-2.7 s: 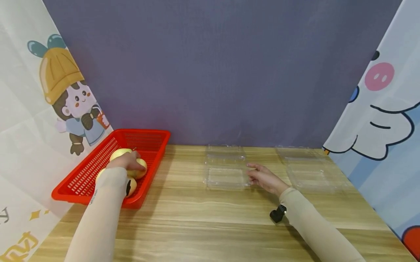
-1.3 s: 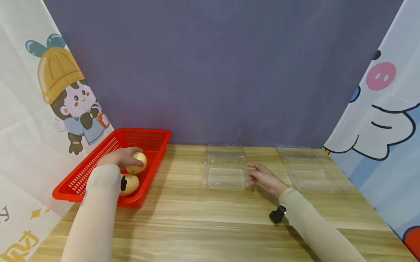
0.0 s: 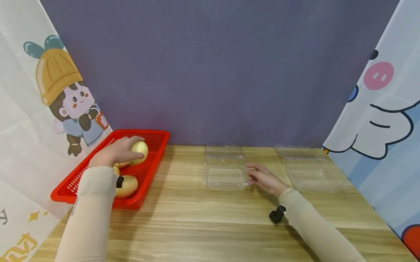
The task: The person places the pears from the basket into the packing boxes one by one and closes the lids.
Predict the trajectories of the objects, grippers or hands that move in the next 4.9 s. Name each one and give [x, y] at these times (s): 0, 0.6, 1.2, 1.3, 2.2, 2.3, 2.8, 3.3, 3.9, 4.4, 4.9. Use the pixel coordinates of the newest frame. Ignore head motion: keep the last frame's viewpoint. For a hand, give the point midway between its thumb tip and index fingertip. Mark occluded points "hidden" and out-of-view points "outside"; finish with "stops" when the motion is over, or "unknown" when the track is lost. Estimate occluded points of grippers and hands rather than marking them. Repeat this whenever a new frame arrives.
pale yellow pear: [138, 153] [146, 148] [164, 150] [166, 150] [189, 155] [192, 156] [205, 159] [213, 161] [223, 165] [232, 167] [236, 168]
left hand: [144, 150] [152, 144] [170, 147] [171, 148] [194, 154] [197, 155] [210, 159] [219, 161] [230, 164] [238, 165] [242, 165]

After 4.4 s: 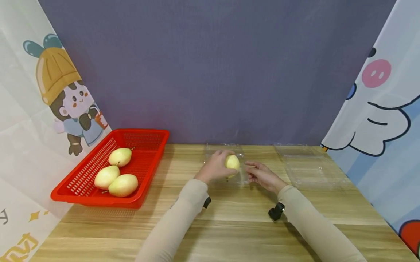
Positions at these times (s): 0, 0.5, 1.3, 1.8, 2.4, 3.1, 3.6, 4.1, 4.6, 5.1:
left hand: [238, 163] [242, 163] [243, 163] [242, 165] [242, 165] [241, 163] [240, 160] [236, 156] [227, 152] [216, 149]

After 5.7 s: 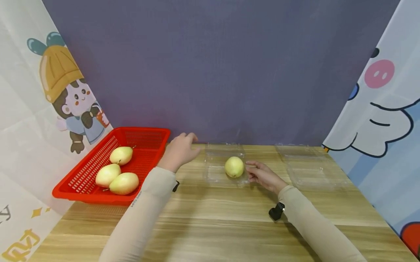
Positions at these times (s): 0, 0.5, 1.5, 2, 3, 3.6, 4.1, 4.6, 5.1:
pale yellow pear: [124, 183] [124, 183] [124, 183] [124, 183] [124, 183] [124, 183] [126, 183] [128, 183] [132, 180]
left hand: [199, 144] [183, 141] [151, 152] [145, 162] [133, 177] [127, 178] unknown

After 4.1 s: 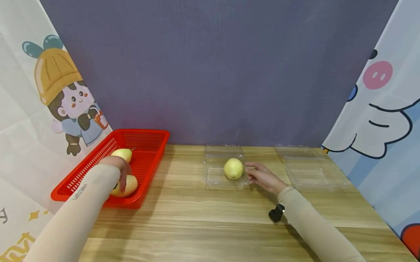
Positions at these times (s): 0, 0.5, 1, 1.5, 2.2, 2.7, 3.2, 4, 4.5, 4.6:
pale yellow pear: [124, 186] [126, 186] [130, 182] [131, 179] [130, 174] [132, 167] [134, 162] [154, 157] [164, 155] [167, 154]

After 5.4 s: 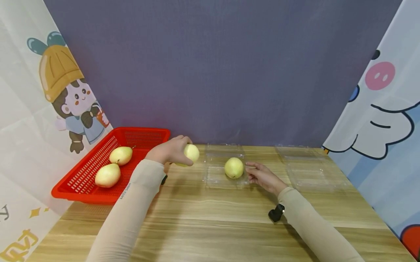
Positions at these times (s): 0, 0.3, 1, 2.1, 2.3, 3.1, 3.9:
pale yellow pear: [188, 154] [194, 155] [209, 156] [218, 161] [217, 161] [218, 166] [217, 167]
left hand: [191, 155] [197, 155] [214, 156] [222, 160] [222, 161] [222, 165] [223, 166]

